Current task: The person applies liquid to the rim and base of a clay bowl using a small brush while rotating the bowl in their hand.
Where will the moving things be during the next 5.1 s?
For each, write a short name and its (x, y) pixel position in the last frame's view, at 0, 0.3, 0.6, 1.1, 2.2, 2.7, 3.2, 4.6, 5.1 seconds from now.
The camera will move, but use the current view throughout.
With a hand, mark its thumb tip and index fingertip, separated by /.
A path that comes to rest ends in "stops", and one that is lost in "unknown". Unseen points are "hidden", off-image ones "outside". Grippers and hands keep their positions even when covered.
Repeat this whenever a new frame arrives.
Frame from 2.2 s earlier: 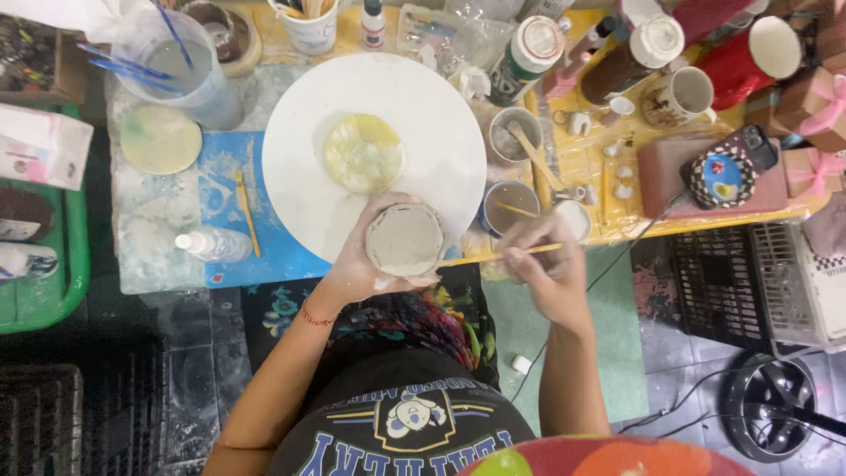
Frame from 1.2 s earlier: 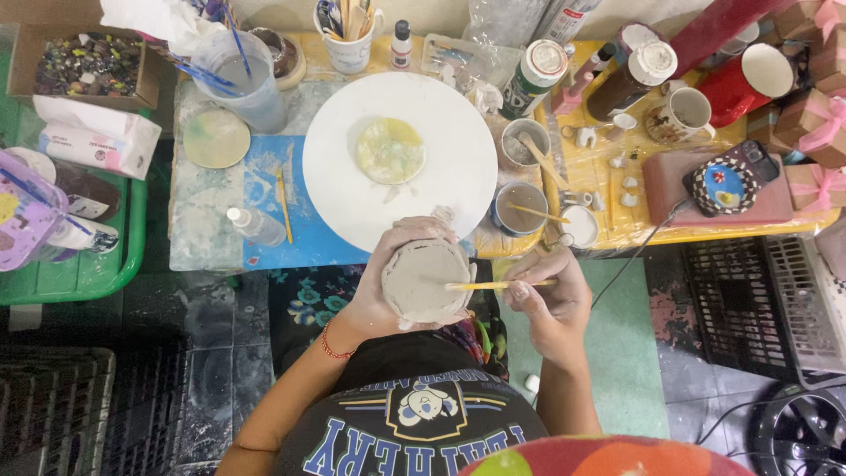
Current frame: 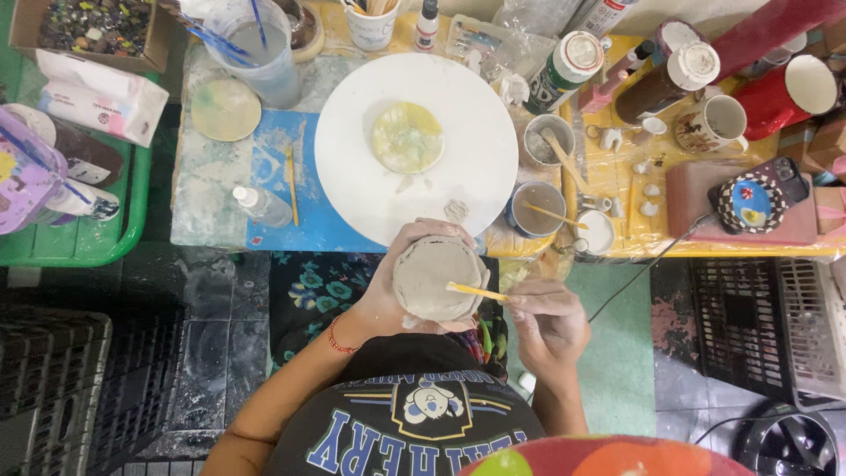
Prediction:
thin yellow brush tool: (500, 296) (514, 298) (520, 300) (516, 296) (539, 304) (529, 303) (536, 285) (527, 308) (522, 302)
right hand: (516, 306)/(527, 302) (526, 305)/(536, 303) (540, 308)/(552, 309) (534, 299)/(536, 294) (561, 308)/(556, 305) (557, 301)/(564, 297) (561, 292)/(567, 290) (547, 305)/(554, 300) (535, 303)/(550, 300)

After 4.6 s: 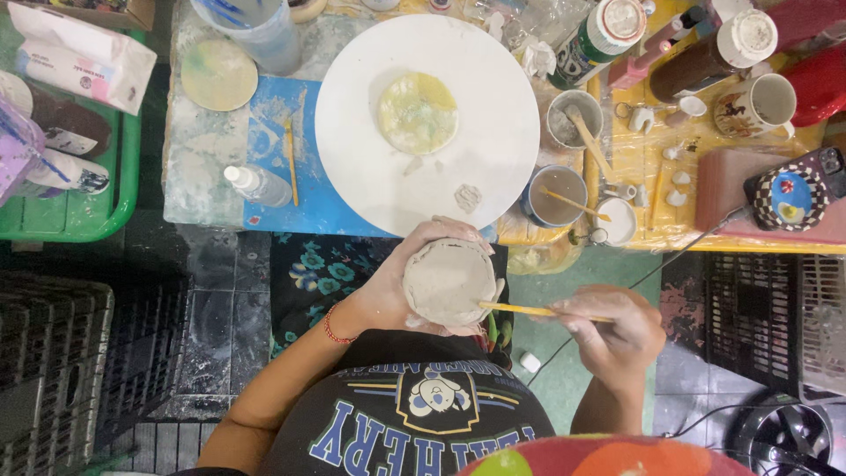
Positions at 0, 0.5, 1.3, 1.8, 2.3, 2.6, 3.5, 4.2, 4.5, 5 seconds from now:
gray clay bowl: (449, 282) (445, 276) (448, 284) (395, 259) (401, 251) (402, 259) (420, 286) (415, 278) (422, 281) (425, 294)
thin yellow brush tool: (542, 312) (538, 307) (586, 271) (506, 224) (481, 235) (487, 245) (495, 301) (491, 294) (499, 289) (503, 273)
left hand: (460, 340)/(469, 241) (464, 337)/(464, 233) (454, 329)/(461, 238) (424, 295)/(403, 219) (428, 289)/(408, 211) (424, 298)/(410, 219) (437, 318)/(433, 247) (437, 309)/(425, 236) (437, 308)/(433, 240) (436, 326)/(442, 249)
right hand: (564, 311)/(571, 305) (553, 310)/(570, 307) (602, 271)/(606, 265) (523, 238)/(520, 231) (498, 241)/(493, 240) (508, 247)/(499, 250) (505, 310)/(520, 309) (505, 302)/(517, 299) (531, 291)/(524, 289) (531, 270)/(526, 268)

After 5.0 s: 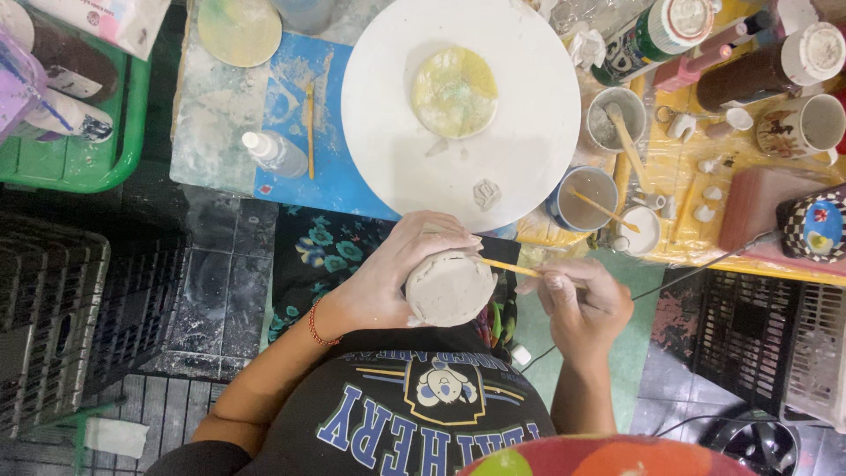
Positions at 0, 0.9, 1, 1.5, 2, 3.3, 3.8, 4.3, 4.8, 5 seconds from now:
thin yellow brush tool: (525, 271) (531, 287) (529, 285) (531, 292) (527, 313) (539, 288) (534, 300) (542, 303) (530, 271) (536, 275)
left hand: (456, 320)/(474, 244) (448, 331)/(472, 240) (449, 329)/(470, 242) (449, 326)/(466, 242) (451, 325)/(466, 241) (448, 320)/(466, 239) (447, 328)/(473, 240) (442, 321)/(466, 235) (445, 331)/(464, 215) (448, 332)/(465, 208)
right hand: (554, 270)/(550, 268) (541, 294)/(559, 291) (540, 288)/(555, 287) (545, 288)/(552, 285) (544, 311)/(555, 304) (551, 290)/(560, 286) (546, 300)/(552, 292) (557, 303)/(562, 294) (546, 273)/(558, 267) (551, 274)/(564, 275)

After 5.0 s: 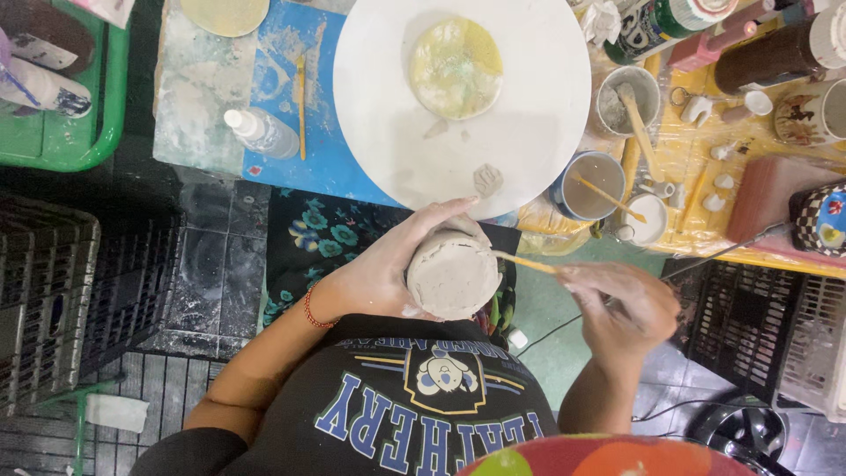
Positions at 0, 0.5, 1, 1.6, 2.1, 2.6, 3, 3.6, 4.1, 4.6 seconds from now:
gray clay bowl: (452, 275) (451, 280) (441, 285) (441, 290) (440, 290) (435, 276) (434, 267) (441, 278) (447, 285) (449, 289)
thin yellow brush tool: (547, 270) (545, 270) (539, 283) (535, 286) (534, 281) (540, 216) (527, 213) (538, 267) (529, 279) (540, 285)
left hand: (454, 327)/(476, 199) (447, 332)/(481, 211) (433, 342)/(480, 230) (426, 352)/(485, 240) (429, 352)/(484, 241) (433, 332)/(471, 239) (430, 324)/(465, 228) (432, 332)/(454, 235) (432, 337)/(460, 242) (436, 338)/(459, 247)
right hand: (563, 269)/(577, 271) (563, 270)/(569, 272) (559, 286)/(560, 286) (552, 291)/(553, 289) (559, 292)/(559, 288) (566, 238)/(565, 225) (540, 227)/(537, 216) (560, 269)/(569, 268) (542, 286)/(557, 283) (558, 293)/(573, 294)

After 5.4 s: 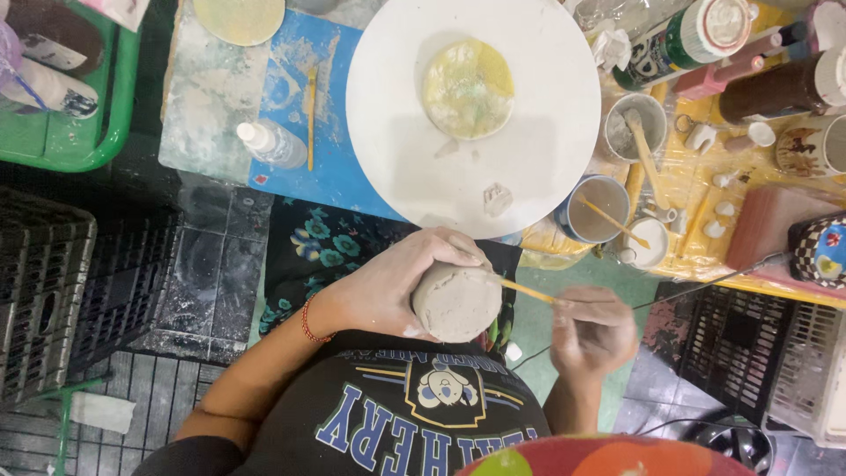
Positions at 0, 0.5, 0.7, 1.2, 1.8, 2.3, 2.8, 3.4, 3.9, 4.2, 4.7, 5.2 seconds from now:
gray clay bowl: (457, 300) (457, 294) (459, 296) (457, 294) (459, 294) (459, 295) (458, 293) (456, 291) (464, 285) (472, 264) (479, 254) (482, 259)
thin yellow brush tool: (539, 296) (544, 299) (532, 300) (542, 296) (550, 295) (535, 288) (532, 290) (551, 289) (557, 294) (577, 271) (570, 276) (547, 270)
left hand: (441, 339)/(470, 262) (443, 330)/(468, 256) (447, 334)/(473, 262) (451, 331)/(469, 261) (456, 332)/(473, 259) (453, 328)/(474, 260) (446, 326)/(473, 261) (445, 320)/(470, 260) (467, 315)/(481, 244) (469, 293)/(488, 211) (476, 285)/(491, 199) (485, 290)/(496, 205)
right hand: (558, 306)/(569, 308) (561, 308)/(573, 311) (546, 305)/(560, 310) (556, 303)/(568, 304) (574, 298)/(587, 298) (552, 286)/(565, 287) (551, 293)/(562, 292) (571, 290)/(583, 292) (576, 291)/(586, 293) (599, 274)/(609, 273) (598, 273)/(608, 273) (577, 275)/(588, 275)

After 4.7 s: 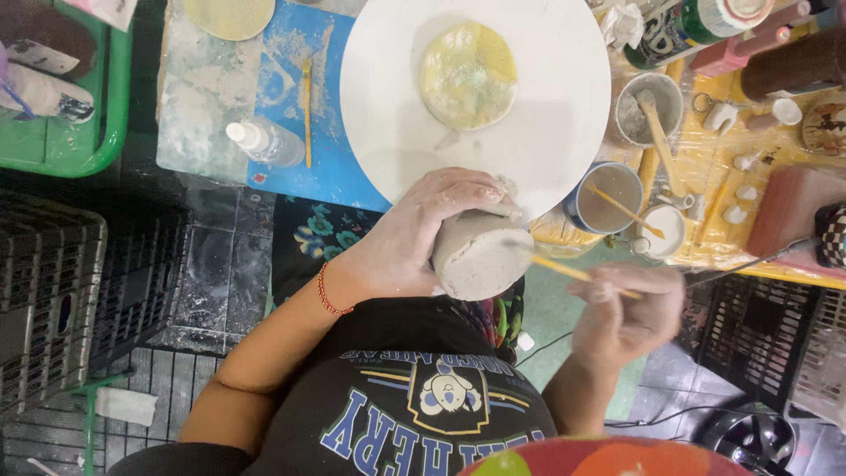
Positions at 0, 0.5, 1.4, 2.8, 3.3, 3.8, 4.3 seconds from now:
gray clay bowl: (481, 257) (485, 262) (483, 262) (487, 315) stops
thin yellow brush tool: (579, 275) (554, 271) (592, 269) (571, 281) (548, 285) (575, 281) (570, 280)
left hand: (479, 286)/(493, 200) (489, 292)/(498, 207) (488, 295)/(488, 199) (456, 362)/(530, 268) (463, 358)/(531, 248) stops
right hand: (609, 273)/(621, 272) (587, 276)/(598, 276) (614, 274)/(624, 276) (601, 283)/(615, 280) (567, 280)/(590, 276) (594, 277)/(623, 272) (583, 276)/(610, 273)

